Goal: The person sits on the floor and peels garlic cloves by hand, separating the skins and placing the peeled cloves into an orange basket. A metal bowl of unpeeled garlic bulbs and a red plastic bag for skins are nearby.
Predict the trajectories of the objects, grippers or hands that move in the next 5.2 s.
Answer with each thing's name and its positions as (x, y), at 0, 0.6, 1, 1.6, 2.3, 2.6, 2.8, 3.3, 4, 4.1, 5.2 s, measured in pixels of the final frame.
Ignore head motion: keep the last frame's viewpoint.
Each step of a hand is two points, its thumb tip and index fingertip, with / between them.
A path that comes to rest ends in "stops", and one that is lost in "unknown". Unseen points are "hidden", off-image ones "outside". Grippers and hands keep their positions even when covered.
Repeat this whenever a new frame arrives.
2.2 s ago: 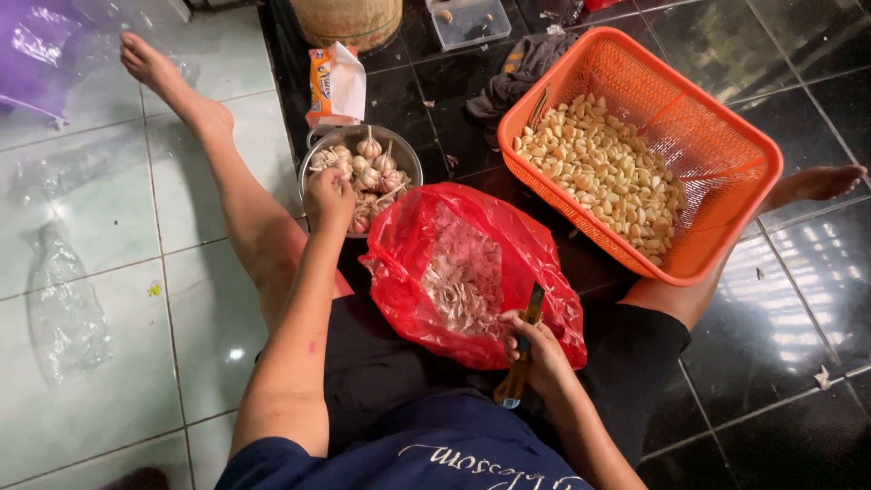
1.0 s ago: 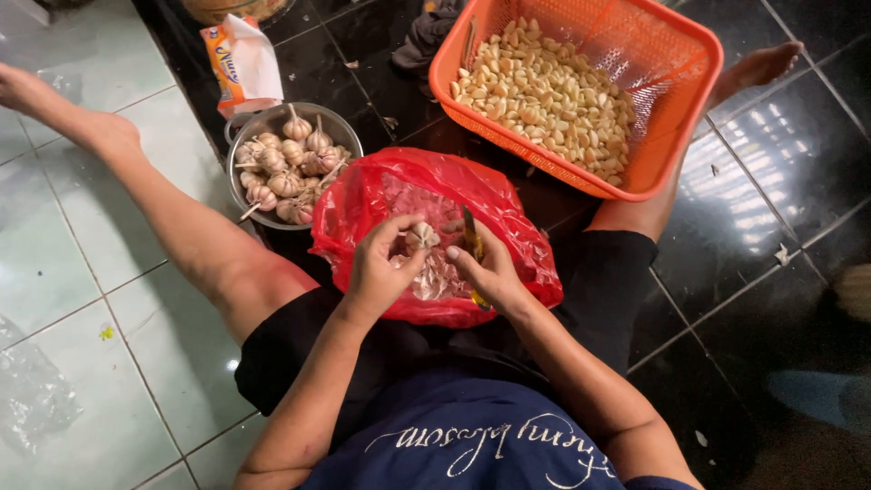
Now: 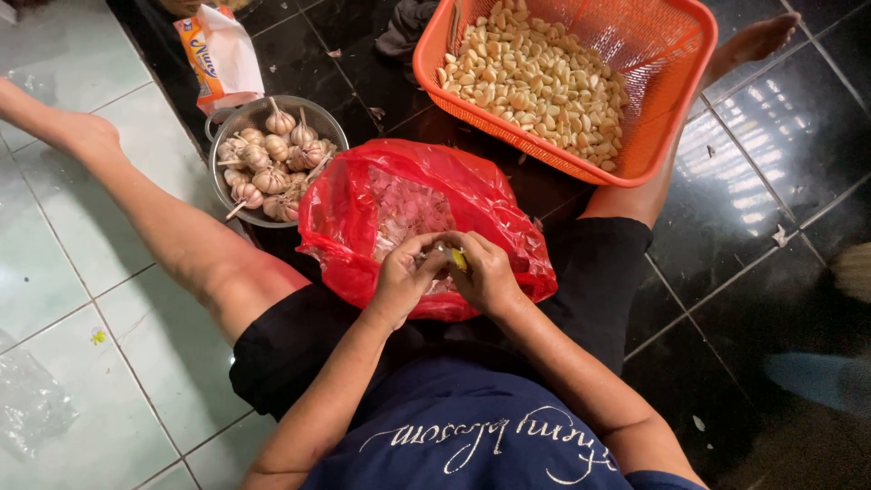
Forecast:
yellow utility knife: (459, 259) (477, 255) (473, 260) (470, 270) (491, 254) (466, 267) (485, 263) (484, 268) (478, 236) (477, 231) (439, 224)
garlic bulb: (435, 259) (433, 251) (426, 255) (424, 260) (397, 268) (409, 261) (329, 208) (264, 169) (384, 193) (402, 203) (423, 241)
left hand: (446, 254)/(447, 233) (428, 258)/(436, 230) (435, 261)/(430, 239) (439, 256)/(435, 248) (406, 245)/(413, 244) (432, 260)/(429, 248) (348, 203)/(338, 198) (290, 165)/(265, 156) (386, 202)/(392, 172) (407, 214)/(414, 183) (430, 243)/(437, 228)
right hand: (447, 260)/(438, 238) (461, 240)/(450, 229) (451, 254)/(445, 228) (449, 253)/(443, 244) (468, 241)/(469, 232) (455, 246)/(439, 233) (475, 239)/(460, 230) (472, 246)/(458, 240) (453, 242)/(451, 218) (452, 234)/(451, 209) (443, 237)/(446, 231)

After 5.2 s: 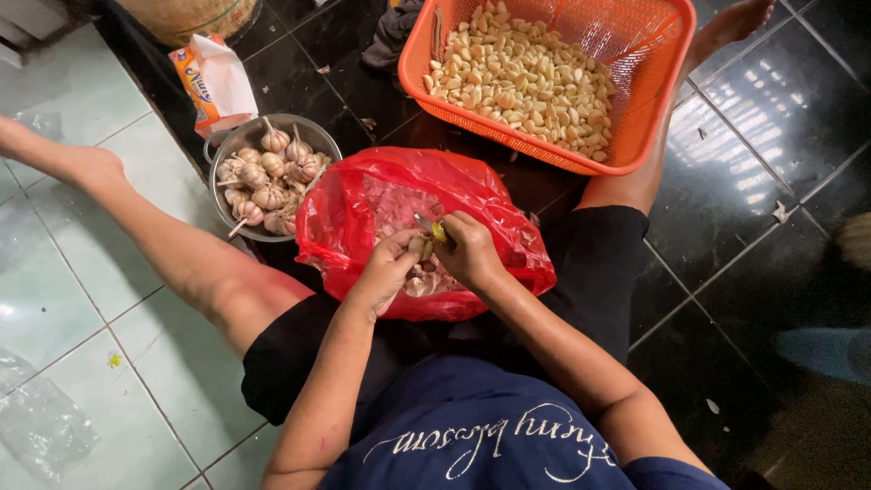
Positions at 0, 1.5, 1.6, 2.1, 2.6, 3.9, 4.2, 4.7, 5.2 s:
yellow utility knife: (434, 230) (450, 275) (450, 275) (450, 278) (470, 278) (454, 289) (458, 293) (451, 285) (462, 280)
garlic bulb: (419, 248) (405, 265) (405, 265) (407, 267) (406, 264) (399, 261) stops
left hand: (426, 250)/(432, 235) (419, 256)/(417, 248) (419, 258)/(418, 250) (425, 258)/(421, 251) (420, 259)/(420, 249) (417, 253)/(412, 248) (415, 251)/(411, 245) (415, 250)/(411, 245) (420, 256)/(414, 238)
right hand: (439, 243)/(441, 236) (444, 273)/(423, 237) (440, 272)/(419, 238) (439, 269)/(420, 239) (460, 259)/(440, 230) (447, 277)/(424, 249) (446, 272)/(423, 245) (446, 271)/(423, 244) (451, 259)/(434, 234)

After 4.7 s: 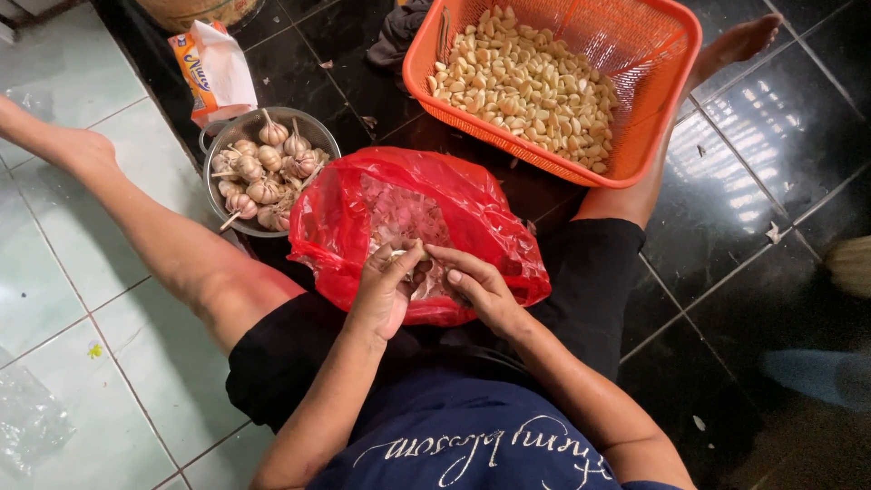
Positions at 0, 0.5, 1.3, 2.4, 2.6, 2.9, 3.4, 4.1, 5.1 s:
yellow utility knife: (456, 286) (467, 282) (471, 299) (477, 283) (489, 291) (489, 300) (463, 270) (464, 277) (453, 286)
garlic bulb: (401, 259) (404, 255) (405, 259) (392, 252) (398, 222) (416, 98) (406, 249) (400, 277) (401, 282)
garlic clove: (419, 249) (419, 247) (425, 248) (414, 243) (417, 212) (427, 89) hidden hidden hidden
left hand: (419, 249)/(416, 244) (425, 255)/(419, 237) (431, 256)/(416, 249) (418, 246)/(413, 237) (418, 216)/(412, 210) (433, 96)/(426, 77) (409, 257)/(404, 233) (409, 253)/(403, 255) (407, 275)/(406, 264)
right hand: (451, 271)/(429, 244) (456, 260)/(441, 234) (455, 266)/(435, 242) (462, 254)/(448, 229) (477, 253)/(467, 229) (478, 260)/(467, 236) (422, 260)/(428, 239) (437, 250)/(434, 247) (418, 267)/(422, 257)

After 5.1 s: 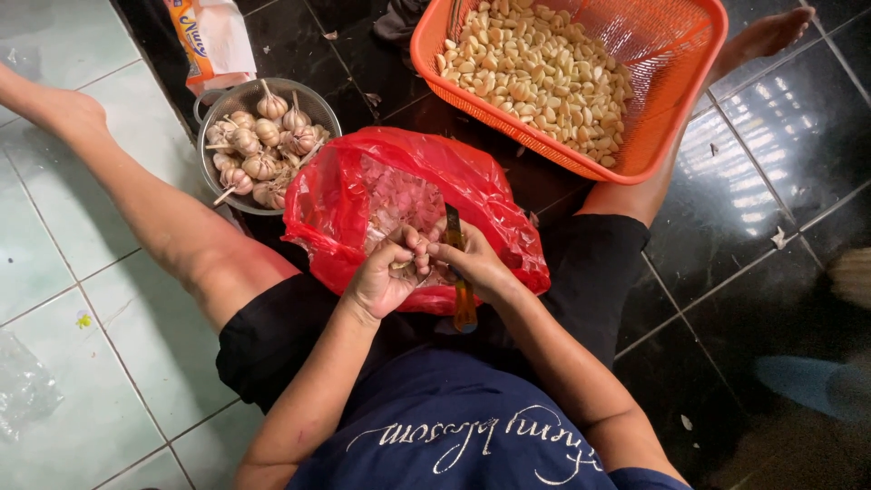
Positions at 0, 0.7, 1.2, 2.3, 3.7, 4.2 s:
yellow utility knife: (459, 268) (464, 264) (484, 266) (453, 266) (470, 277) (457, 270)
garlic bulb: (406, 261) (398, 253) (405, 248) (403, 263) (395, 244) (393, 244)
left hand: (412, 254)/(412, 243) (405, 231)/(410, 227) (418, 235)/(417, 225) (420, 236)/(425, 231) (418, 239)/(414, 226) (418, 235)/(417, 226)
right hand: (424, 247)/(428, 237) (437, 247)/(436, 234) (457, 248)/(452, 241) (440, 256)/(424, 238) (444, 255)/(432, 220) (443, 256)/(430, 235)

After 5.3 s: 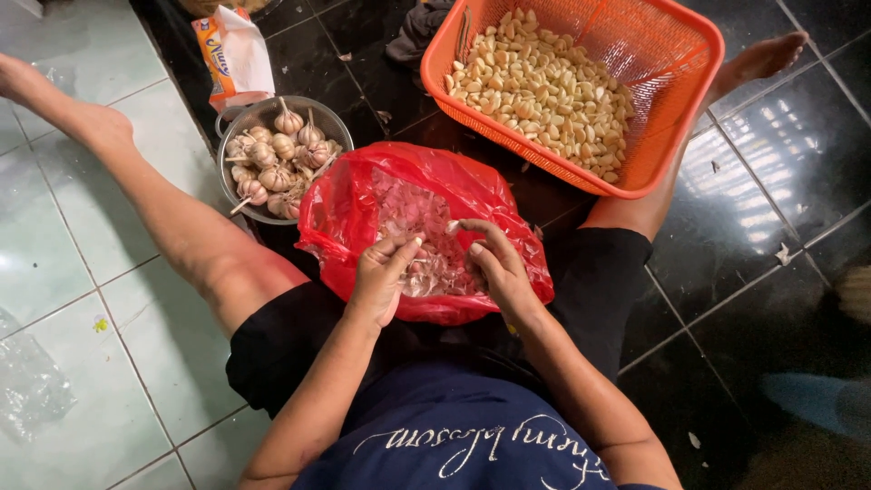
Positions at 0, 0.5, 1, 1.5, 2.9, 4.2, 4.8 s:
yellow utility knife: (490, 279) (494, 300) (449, 252) (449, 254) (466, 273) (477, 297) (473, 277)
garlic bulb: (391, 259) (457, 121) (408, 253) (406, 249) (407, 258) (400, 263) (408, 266)
left hand: (417, 241)/(420, 239) (469, 86)/(460, 72) (409, 242)/(425, 205) (416, 250)/(412, 237) (410, 249)/(407, 240) (422, 258)/(420, 252) (437, 265)/(431, 253)
right hand: (477, 246)/(464, 225) (480, 255)/(466, 235) (417, 256)/(418, 224) (423, 254)/(426, 246) (442, 250)/(434, 244) (461, 262)/(443, 247) (435, 264)/(445, 259)

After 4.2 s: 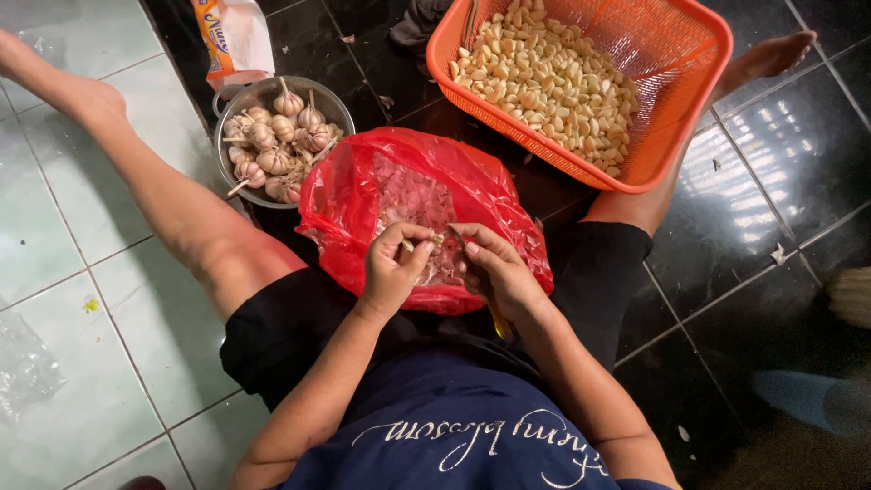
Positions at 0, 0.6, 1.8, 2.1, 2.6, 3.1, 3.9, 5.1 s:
yellow utility knife: (485, 283) (482, 263) (478, 255) (481, 269) (477, 270) (480, 270) (490, 270) (488, 270)
garlic bulb: (408, 246) (417, 249) (417, 258) (409, 255) (410, 258) (418, 260) (453, 149) (382, 227)
left hand: (430, 242)/(429, 235) (446, 250)/(440, 238) (447, 267)/(441, 244) (441, 257)/(444, 243) (441, 255)/(446, 247) (450, 266)/(448, 242) (458, 160)/(457, 125) (376, 218)/(387, 210)
right hand: (470, 247)/(452, 231) (443, 248)/(453, 244) (454, 244)/(454, 246) (455, 244)/(456, 244) (451, 249)/(451, 253) (453, 245)/(456, 250) (467, 255)/(458, 246) (465, 245)/(456, 231)

